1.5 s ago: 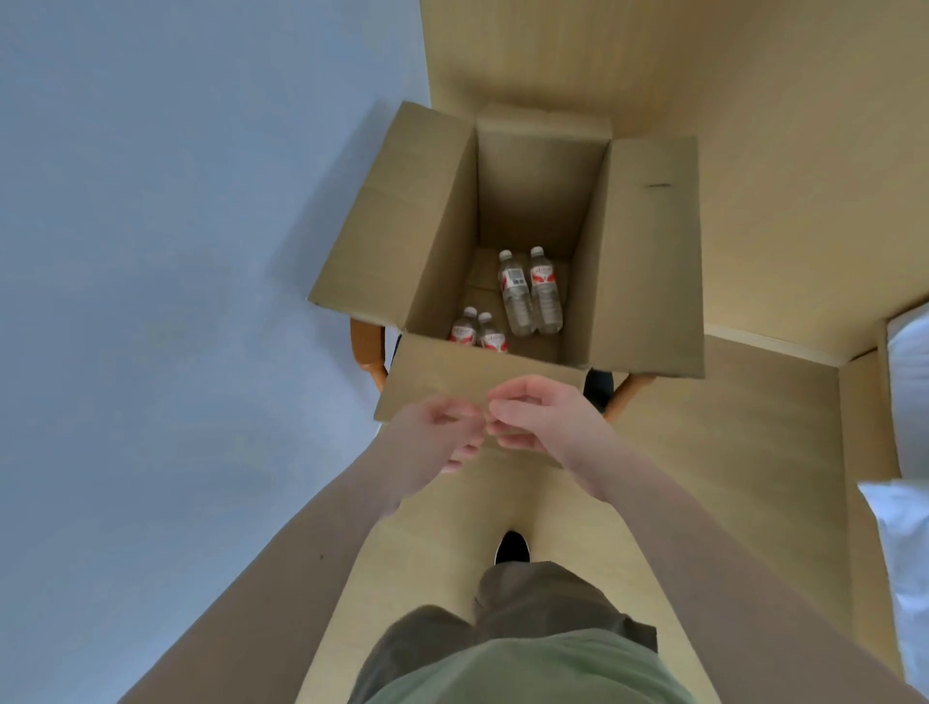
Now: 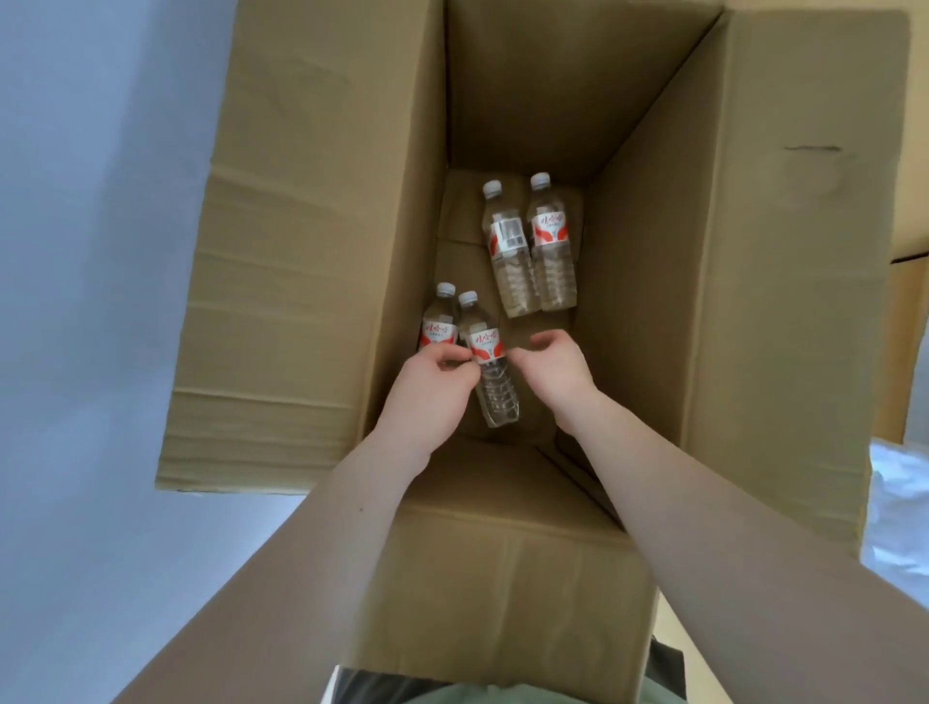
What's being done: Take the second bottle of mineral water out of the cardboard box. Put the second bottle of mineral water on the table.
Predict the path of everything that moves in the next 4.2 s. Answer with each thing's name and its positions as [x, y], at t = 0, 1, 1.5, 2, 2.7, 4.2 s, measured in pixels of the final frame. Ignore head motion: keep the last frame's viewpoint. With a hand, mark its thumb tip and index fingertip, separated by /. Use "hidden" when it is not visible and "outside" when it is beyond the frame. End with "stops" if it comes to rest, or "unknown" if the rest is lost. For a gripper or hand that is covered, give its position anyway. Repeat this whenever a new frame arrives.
clear water bottle with red and white label: [488, 363] [485, 357] [518, 351] [527, 348] [474, 378] outside
left hand: [476, 359]/[479, 349] [474, 337]/[475, 329] [494, 335]/[495, 322] [474, 338]/[481, 327] [378, 438]/[382, 409] outside
right hand: [506, 346]/[528, 333] [471, 363]/[502, 346] [493, 356]/[534, 338] [491, 361]/[538, 324] [430, 428]/[459, 334] outside

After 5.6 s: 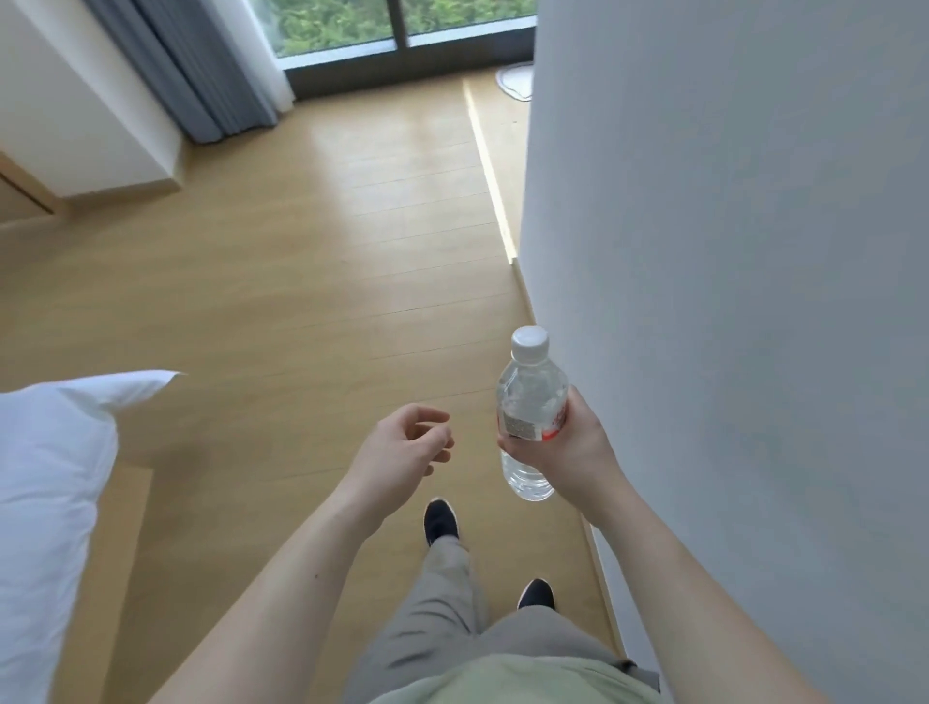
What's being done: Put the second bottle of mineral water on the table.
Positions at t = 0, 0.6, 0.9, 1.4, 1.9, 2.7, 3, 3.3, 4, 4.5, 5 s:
clear water bottle with red and white label: [531, 417] [392, 287] [331, 238] [256, 165] [173, 116] [27, 115] outside outside outside outside outside
left hand: [443, 424]/[450, 419] [332, 316]/[341, 311] [272, 264]/[280, 261] [211, 196]/[216, 193] [150, 165]/[152, 159] [1, 155]/[8, 158] outside outside outside outside outside
right hand: [499, 444]/[525, 398] [366, 310]/[387, 273] [312, 262]/[324, 224] [245, 178]/[251, 162] [171, 129]/[163, 119] [22, 128]/[21, 120] outside outside outside outside outside

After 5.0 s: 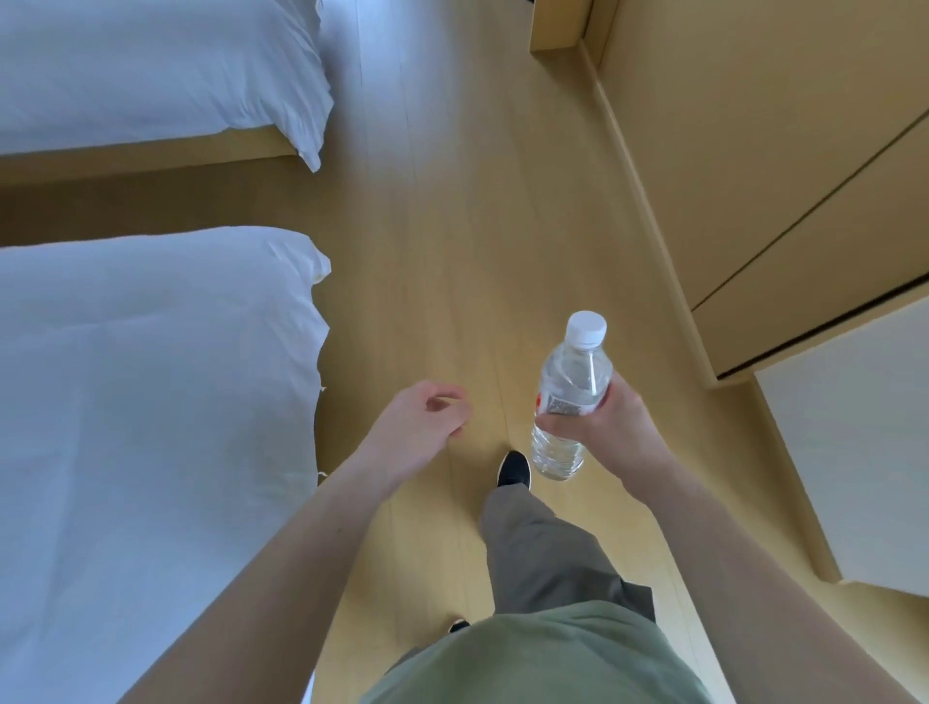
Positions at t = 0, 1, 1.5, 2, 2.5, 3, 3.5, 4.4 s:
clear water bottle with red and white label: [570, 398] [471, 73] [441, 1] outside outside outside outside outside
left hand: [467, 405]/[470, 399] [424, 70]/[426, 81] [391, 8]/[394, 14] outside outside outside outside outside
right hand: [539, 425]/[554, 383] [449, 85]/[463, 64] [421, 12]/outside outside outside outside outside outside

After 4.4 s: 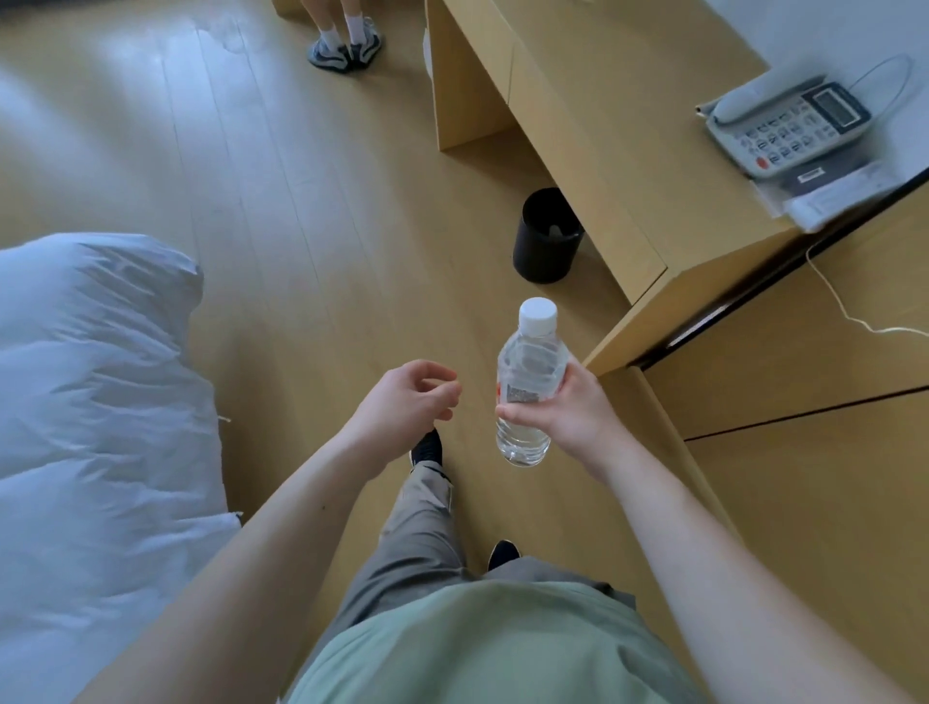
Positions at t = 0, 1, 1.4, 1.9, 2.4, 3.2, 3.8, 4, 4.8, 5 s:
clear water bottle with red and white label: [530, 383] [539, 142] [561, 64] outside outside outside outside stops
left hand: [457, 378]/[458, 379] [486, 125]/[490, 128] [521, 39]/[524, 42] outside outside outside outside outside [652, 70]/[654, 76] [676, 116]/[678, 124]
right hand: [496, 410]/[517, 360] [507, 145]/[528, 136] [535, 71]/[550, 56] outside outside outside outside outside [668, 85]/[665, 84] [687, 145]/[683, 146]

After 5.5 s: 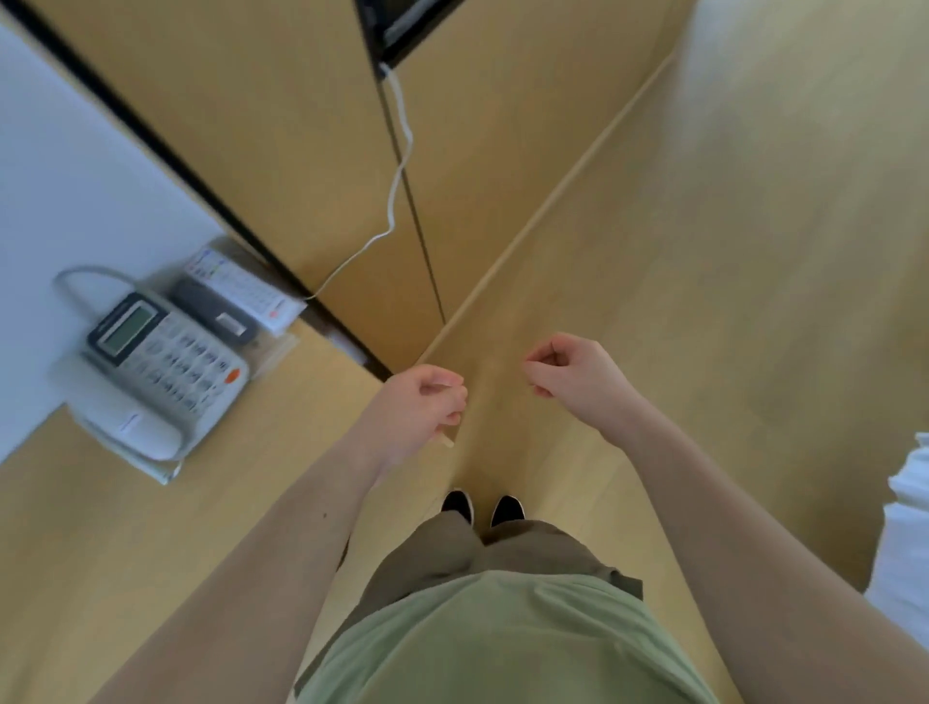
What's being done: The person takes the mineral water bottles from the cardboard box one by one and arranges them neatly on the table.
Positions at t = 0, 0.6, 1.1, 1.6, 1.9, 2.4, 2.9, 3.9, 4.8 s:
left hand: [462, 386]/[464, 381] [644, 264]/[647, 267] [775, 189]/[773, 194] outside outside outside outside outside outside
right hand: [527, 370]/[522, 369] [702, 281]/[695, 280] [832, 213]/[826, 215] outside outside outside outside outside outside

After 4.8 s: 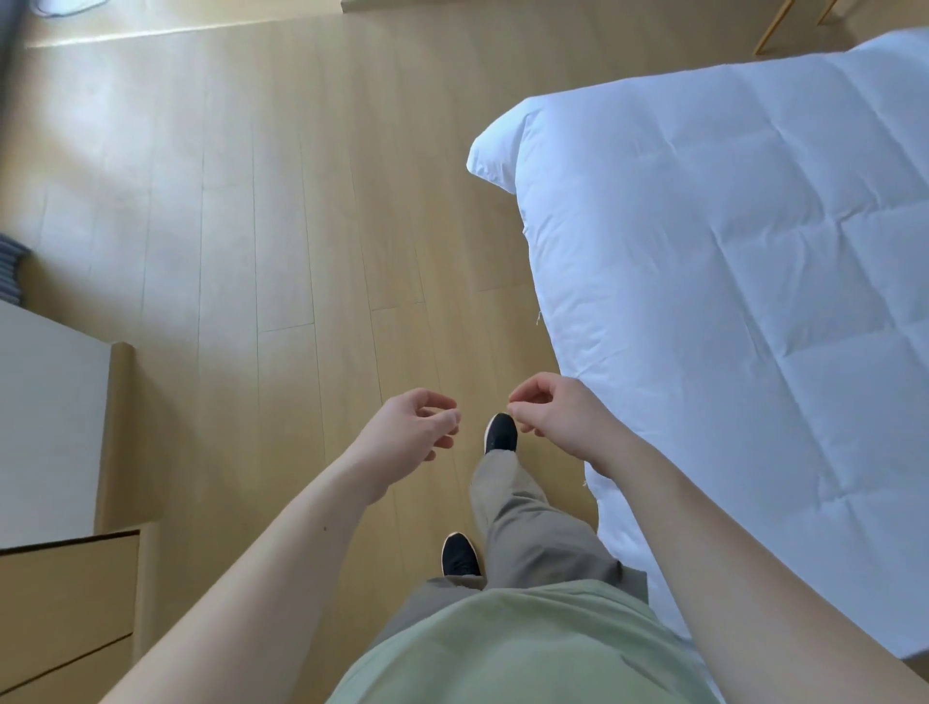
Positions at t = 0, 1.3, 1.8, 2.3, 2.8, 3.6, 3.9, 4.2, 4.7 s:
left hand: [456, 406]/[457, 406] [398, 6]/[401, 11] outside outside outside outside outside outside outside
right hand: [511, 406]/[510, 404] [434, 14]/[435, 17] outside outside outside outside outside outside outside

